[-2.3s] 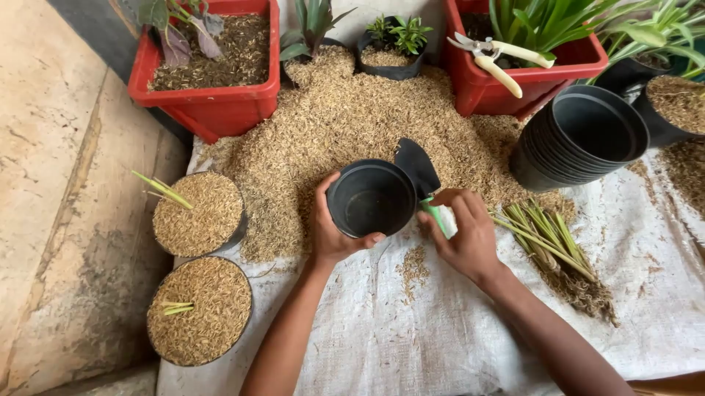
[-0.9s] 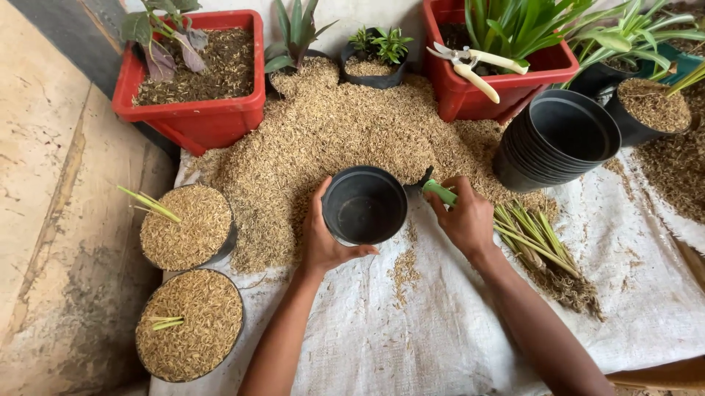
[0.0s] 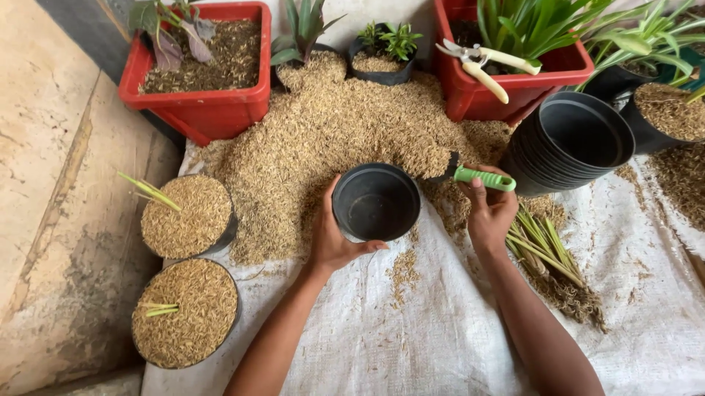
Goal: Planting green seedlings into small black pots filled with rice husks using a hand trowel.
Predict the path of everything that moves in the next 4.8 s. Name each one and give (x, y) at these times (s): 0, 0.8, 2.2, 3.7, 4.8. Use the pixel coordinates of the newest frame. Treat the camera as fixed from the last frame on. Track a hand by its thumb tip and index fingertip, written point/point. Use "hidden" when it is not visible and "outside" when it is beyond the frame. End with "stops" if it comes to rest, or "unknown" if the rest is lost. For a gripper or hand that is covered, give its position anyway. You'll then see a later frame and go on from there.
black hand trowel with green handle: (452, 171) (429, 190) (432, 183) (446, 184) (448, 164)
right hand: (475, 181)/(477, 168) (450, 203)/(454, 195) (444, 193)/(458, 187) (468, 184)/(473, 182) (481, 168)/(487, 164)

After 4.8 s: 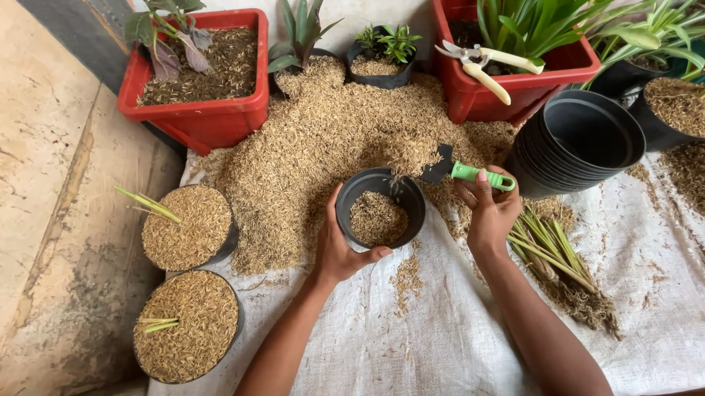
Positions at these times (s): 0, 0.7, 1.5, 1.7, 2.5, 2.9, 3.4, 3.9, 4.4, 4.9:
black hand trowel with green handle: (449, 168) (429, 181) (438, 118) (459, 77) (424, 155) (406, 176) (391, 186) (381, 183) (373, 201) (400, 191)
right hand: (483, 171)/(490, 167) (458, 187)/(468, 181) (436, 173)/(459, 96) (418, 134)/(464, 62) (422, 159)/(480, 88) (403, 173)/(426, 144) (391, 179)/(386, 158) (382, 181)/(376, 163) (365, 190)/(358, 182) (401, 181)/(391, 168)

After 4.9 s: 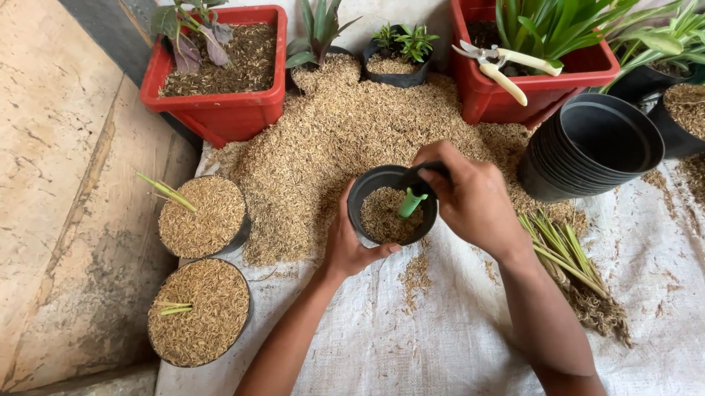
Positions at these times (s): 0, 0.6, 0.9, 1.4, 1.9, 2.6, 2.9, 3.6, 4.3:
black hand trowel with green handle: (419, 185) (420, 179) (420, 180) (416, 181) (406, 186) (422, 180) (417, 182) (414, 179) (404, 176)
right hand: (420, 175)/(410, 161) (421, 170)/(413, 159) (422, 167)/(413, 156) (420, 167)/(412, 157) (404, 173)/(397, 163) (426, 166)/(417, 157) (421, 164)/(412, 152) (417, 164)/(410, 153) (413, 163)/(405, 152)

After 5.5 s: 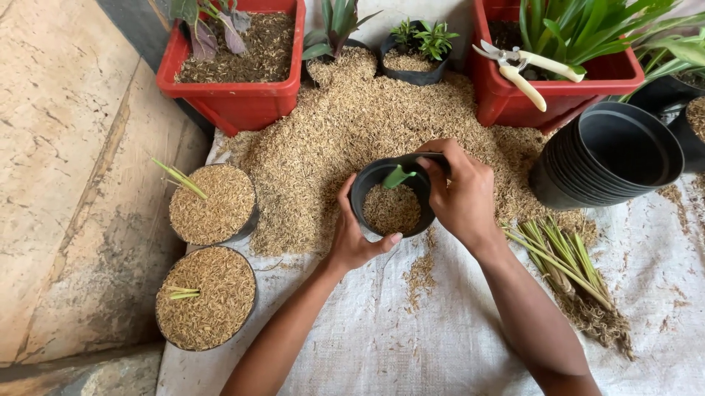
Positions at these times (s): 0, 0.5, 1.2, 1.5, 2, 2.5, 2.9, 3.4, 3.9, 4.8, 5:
black hand trowel with green handle: (412, 166) (421, 175) (401, 179) (419, 178) (401, 179) (451, 116) (474, 193) (453, 215) (441, 178) (440, 184) (440, 164)
right hand: (424, 158)/(417, 151) (428, 161)/(427, 148) (407, 173)/(397, 167) (438, 164)/(428, 155) (395, 186)/(399, 170) (466, 135)/(460, 119) (483, 205)/(493, 180) (462, 234)/(454, 214) (431, 189)/(425, 170) (453, 196)/(444, 172) (459, 181)/(450, 148)

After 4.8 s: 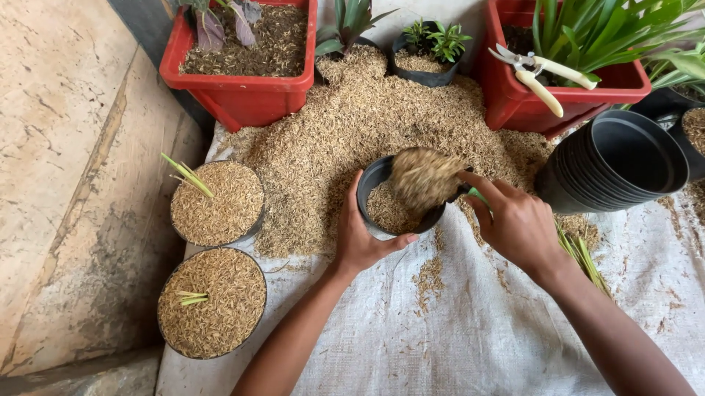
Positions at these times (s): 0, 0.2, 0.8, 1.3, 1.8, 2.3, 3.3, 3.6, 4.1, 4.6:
small black plastic pot: (399, 198) (400, 197) (399, 198) (401, 197) (402, 197) (400, 198) (418, 196) stops
black hand trowel with green handle: (454, 187) (457, 167) (506, 108) (442, 179) (444, 165) (449, 170) (566, 156) (565, 157) (567, 156) (560, 158)
left hand: (413, 241)/(360, 172) (413, 240)/(361, 172) (413, 240)/(362, 172) (414, 240)/(361, 171) (411, 241)/(360, 173) (411, 243)/(359, 174) (412, 194)/(404, 188) (416, 210)/(414, 198) (389, 181)/(390, 177) (388, 197)/(384, 197)
right hand: (468, 199)/(458, 175) (475, 184)/(468, 151) (462, 127)/(508, 91) (442, 174)/(449, 137) (449, 155)/(464, 134) (458, 155)/(461, 137) (595, 137)/(629, 124) (596, 137)/(628, 124) (598, 135)/(630, 122) (587, 139)/(621, 127)

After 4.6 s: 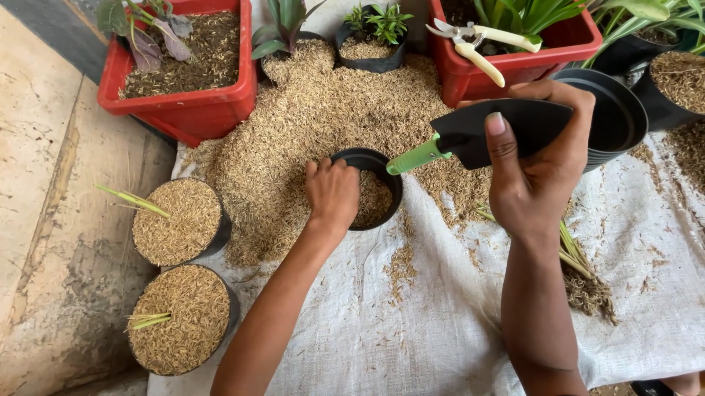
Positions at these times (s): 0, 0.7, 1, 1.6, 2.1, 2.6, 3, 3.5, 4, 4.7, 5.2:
black hand trowel with green handle: (474, 136) (483, 136) (482, 136) (555, 138) (531, 141) (387, 175) (396, 159) (391, 153) (359, 165) (378, 160) (369, 164)
left hand: (354, 191)/(349, 192) (378, 207)/(373, 200) (379, 206)/(378, 201) (440, 174)/(433, 186) (521, 238)/(498, 237) (371, 227)/(296, 168) (381, 234)/(312, 164) (377, 229)/(315, 162) stops
right hand: (495, 113)/(527, 95) (503, 114)/(536, 96) (506, 112)/(537, 94) (593, 115)/(642, 100) (561, 116)/(610, 96) (380, 158)/(387, 138) (395, 145)/(402, 125) (394, 143)/(395, 126) (370, 154)/(379, 137) (392, 145)/(387, 131) (382, 150)/(377, 133)

